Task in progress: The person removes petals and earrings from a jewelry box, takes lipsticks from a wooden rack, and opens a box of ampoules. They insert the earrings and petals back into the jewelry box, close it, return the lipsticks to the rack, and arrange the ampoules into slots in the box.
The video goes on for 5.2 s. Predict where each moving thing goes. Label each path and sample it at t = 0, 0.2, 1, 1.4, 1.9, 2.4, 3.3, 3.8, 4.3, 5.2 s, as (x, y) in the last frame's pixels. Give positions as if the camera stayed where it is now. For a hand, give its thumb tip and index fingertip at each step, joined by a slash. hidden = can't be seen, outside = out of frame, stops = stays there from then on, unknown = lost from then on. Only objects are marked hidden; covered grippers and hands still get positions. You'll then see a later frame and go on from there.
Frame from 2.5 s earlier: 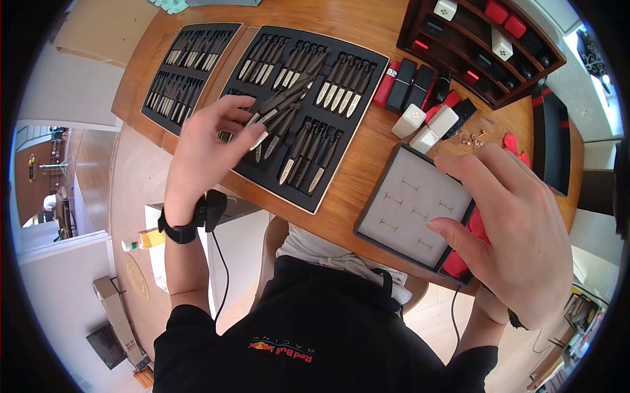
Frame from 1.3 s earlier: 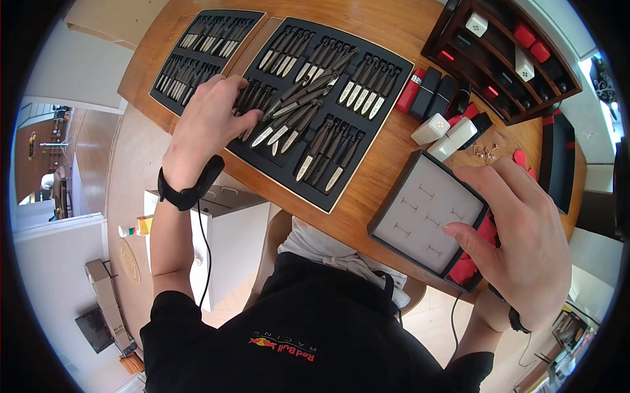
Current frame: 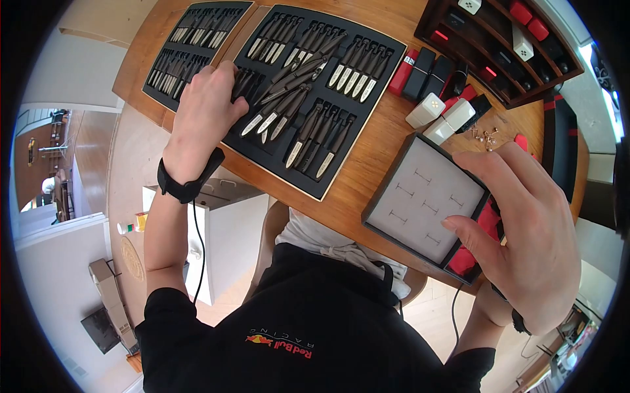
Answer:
bunch of dark ampoules with pale labels: (245, 86) (245, 86) (245, 85) (245, 81) (244, 81) (245, 79) (251, 74) (249, 74) (250, 79) (259, 70)
left hand: (236, 99)/(231, 73) (234, 98)/(231, 72) (232, 101)/(229, 72) (233, 94)/(228, 72) (228, 96)/(227, 69) (229, 94)/(228, 65) (228, 90)/(227, 70) (233, 91)/(229, 66) (238, 97)/(236, 64) (505, 169)/(495, 156)
right hand: (461, 232)/(471, 171) (461, 234)/(472, 173) (464, 237)/(475, 177) (463, 237)/(477, 178) (465, 237)/(478, 178) (465, 235)/(479, 178) (466, 243)/(484, 184) (467, 239)/(481, 180) (468, 238)/(481, 180) (504, 204)/(515, 184)

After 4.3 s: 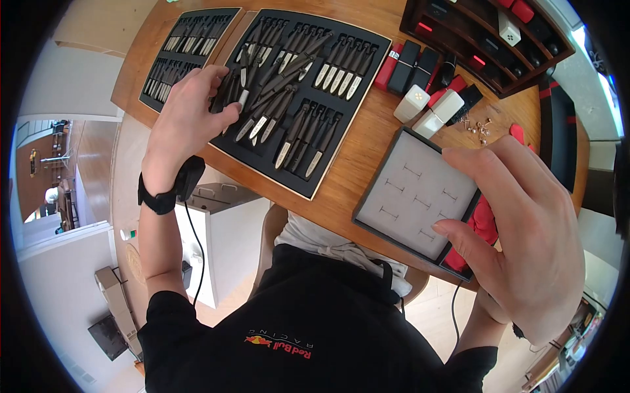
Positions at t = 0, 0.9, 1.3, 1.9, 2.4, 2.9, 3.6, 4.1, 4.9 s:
bunch of dark ampoules with pale labels: (237, 84) (246, 75) stops
square crystal stud earring: hidden hidden hidden (479, 143) (469, 177) (465, 194) (459, 199) (456, 197) (457, 207)
left hand: (228, 103)/(224, 70) (493, 160)/(481, 146) (471, 142)/(460, 133) (462, 156)/(450, 145) (465, 152)/(451, 139) (469, 165)/(457, 152) (448, 204)/(461, 190) (443, 201)/(455, 188) (443, 208)/(451, 196)
right hand: (458, 233)/(467, 172) (498, 197)/(509, 176) (501, 160)/(505, 143) (488, 150)/(493, 145) (470, 186)/(480, 175) (467, 201)/(473, 191) (459, 210)/(466, 201) (462, 204)/(459, 195) (451, 222)/(464, 199)

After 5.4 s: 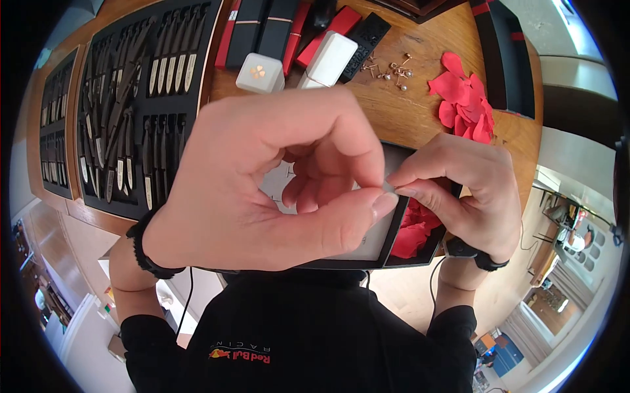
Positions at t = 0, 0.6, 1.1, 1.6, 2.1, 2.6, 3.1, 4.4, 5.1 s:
pearl earring with gold crown: hidden hidden hidden hidden hidden hidden hidden (393, 189) (375, 206)
left hand: (354, 216)/(351, 192) (348, 208)/(340, 186) (348, 199)/(341, 177) (362, 202)/(348, 186) (365, 208)/(345, 192) (364, 205)/(351, 195) (358, 216)/(342, 198) (324, 125)/(304, 167) (339, 137)/(311, 166)
right hand: (395, 198)/(402, 180) (381, 210)/(410, 177) (387, 196)/(411, 166) (407, 201)/(416, 189) (407, 196)/(407, 176) (405, 197)/(405, 178) (438, 97)/(440, 92) (398, 196)/(391, 178) (371, 223)/(371, 198)

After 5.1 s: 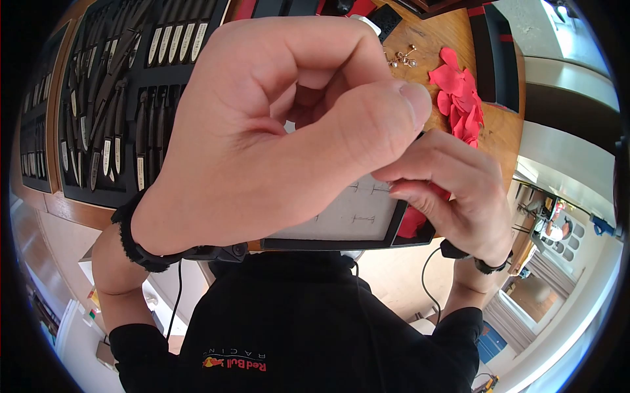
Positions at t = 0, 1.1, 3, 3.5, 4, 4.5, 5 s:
pearl earring with gold crown: (391, 184) hidden hidden hidden hidden (363, 196) (363, 196)
right hand: (387, 200)/(387, 176) (374, 212)/(369, 186) (375, 199)/(375, 183) (375, 198)/(371, 187) (375, 200)/(376, 192) (431, 66)/(426, 48) (428, 74)/(424, 64)

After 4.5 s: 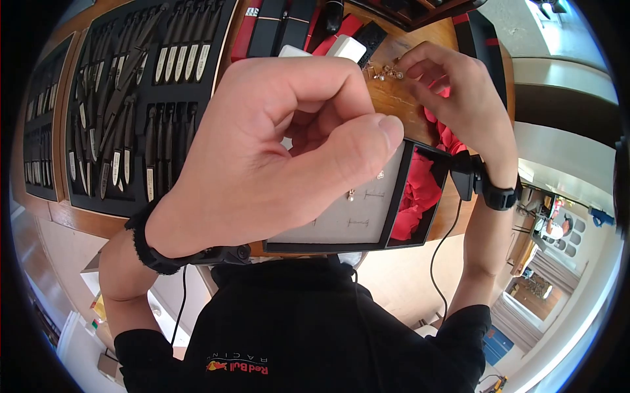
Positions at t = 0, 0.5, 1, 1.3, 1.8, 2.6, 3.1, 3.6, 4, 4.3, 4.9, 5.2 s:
round pearl stud earring: (400, 76) (400, 79) (394, 162) (385, 223) (369, 234) (368, 222) stops
gold fishtail stud earring: hidden hidden hidden hidden hidden hidden hidden (394, 77) (406, 128) (388, 126) (396, 157) (396, 162)
left hand: (386, 136)/(351, 156) (384, 141)/(350, 160) (387, 143)/(351, 159) (387, 148)/(354, 161) (368, 150)/(339, 164) (381, 153)/(349, 165) (390, 148)/(357, 162) (389, 156)/(350, 165) (380, 154)/(374, 132) (379, 145)/(375, 115) (373, 170)/(382, 146) (375, 167)/(402, 153)
right hand: (416, 77)/(411, 60) (414, 84)/(410, 75) (436, 109)/(430, 101) (394, 228)/(392, 220) (382, 238)/(378, 226) (383, 232)/(385, 221) (392, 216)/(398, 208) (407, 83)/(403, 71) (411, 131)/(399, 119) (396, 135)/(381, 120) (400, 168)/(403, 153) (403, 167)/(399, 153)

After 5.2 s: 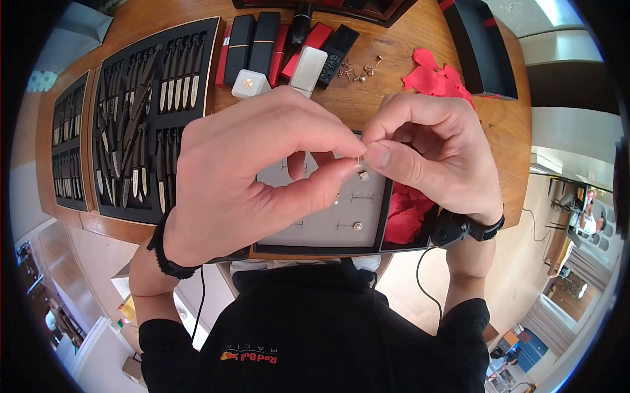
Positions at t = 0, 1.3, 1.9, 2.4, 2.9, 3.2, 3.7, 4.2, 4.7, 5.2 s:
gold fishtail stud earring: (360, 159) hidden hidden (305, 230) (301, 229) stops
left hand: (336, 167)/(351, 148) (295, 245)/(308, 243) (279, 240)/(290, 235) (287, 239)/(295, 226) (286, 236)/(296, 221) (270, 19)/(262, 81) (144, 25)/(182, 101) (146, 6)/(161, 77) (173, 8)/(180, 81) (200, 6)/(188, 87)
right hand: (365, 164)/(363, 150) (356, 173)/(349, 156) (354, 179)/(346, 160) (351, 180)/(345, 159) (361, 172)/(352, 152) (401, 116)/(394, 99) (400, 96)/(397, 81) (380, 80)/(372, 59) (359, 74)/(353, 61) (367, 74)/(355, 66)

